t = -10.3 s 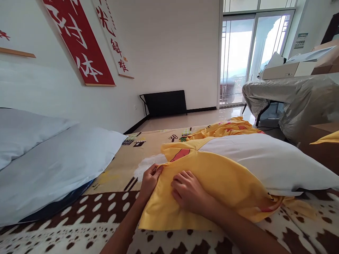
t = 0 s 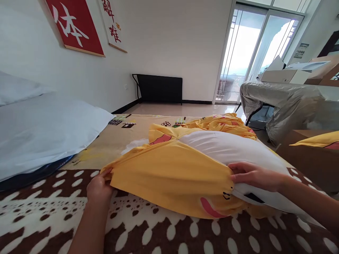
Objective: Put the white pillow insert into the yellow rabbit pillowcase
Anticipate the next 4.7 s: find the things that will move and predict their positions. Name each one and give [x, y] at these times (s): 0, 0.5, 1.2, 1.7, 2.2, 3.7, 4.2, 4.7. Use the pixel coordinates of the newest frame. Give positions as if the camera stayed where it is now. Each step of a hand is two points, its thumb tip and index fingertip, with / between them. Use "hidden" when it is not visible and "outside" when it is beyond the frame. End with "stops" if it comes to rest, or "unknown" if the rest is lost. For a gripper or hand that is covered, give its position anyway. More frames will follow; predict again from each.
yellow rabbit pillowcase: [175, 175] [172, 173] [181, 168] [183, 163] [187, 136] [165, 117] [181, 129] [178, 131]
white pillow insert: [244, 159] [244, 159] [258, 172] [259, 172] [262, 170] [294, 121] [270, 140] [274, 141]
right hand: [230, 180]/[221, 179] [201, 150]/[202, 150] [209, 152]/[205, 154] [205, 149]/[205, 152] [223, 131]/[224, 131] [212, 148]/[213, 152] [221, 158]/[223, 161] [220, 140]/[221, 142]

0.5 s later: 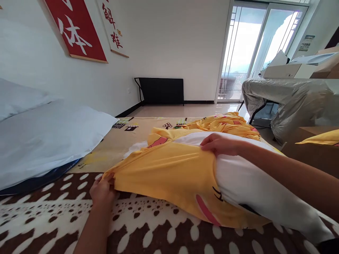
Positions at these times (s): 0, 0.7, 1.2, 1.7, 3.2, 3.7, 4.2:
yellow rabbit pillowcase: [172, 175] [180, 170] [182, 165] [185, 138] [162, 120] [180, 131] [176, 134]
white pillow insert: [252, 180] [259, 173] [260, 173] [263, 172] [295, 119] [272, 139] [274, 142]
left hand: [116, 172]/[106, 174] [121, 175]/[129, 168] [196, 177]/[195, 179] [189, 149]/[183, 144] [221, 165]/[220, 167] [132, 117]/[120, 114] [149, 134]/[150, 129]
right hand: [199, 152]/[201, 151] [207, 153]/[204, 156] [204, 150]/[204, 153] [221, 131]/[222, 132] [211, 149]/[212, 154] [221, 159]/[223, 162] [217, 141]/[219, 143]

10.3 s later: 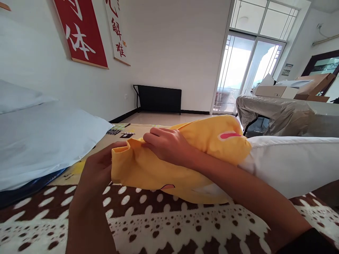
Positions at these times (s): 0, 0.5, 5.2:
yellow rabbit pillowcase: [183, 168] [187, 166] [185, 151]
white pillow insert: [283, 165] [284, 164] [274, 164]
left hand: [134, 158]/[131, 152] [142, 160]/[134, 160] [134, 159]/[126, 151]
right hand: [145, 141]/[149, 144] [151, 139]/[153, 145] [138, 146]/[146, 148]

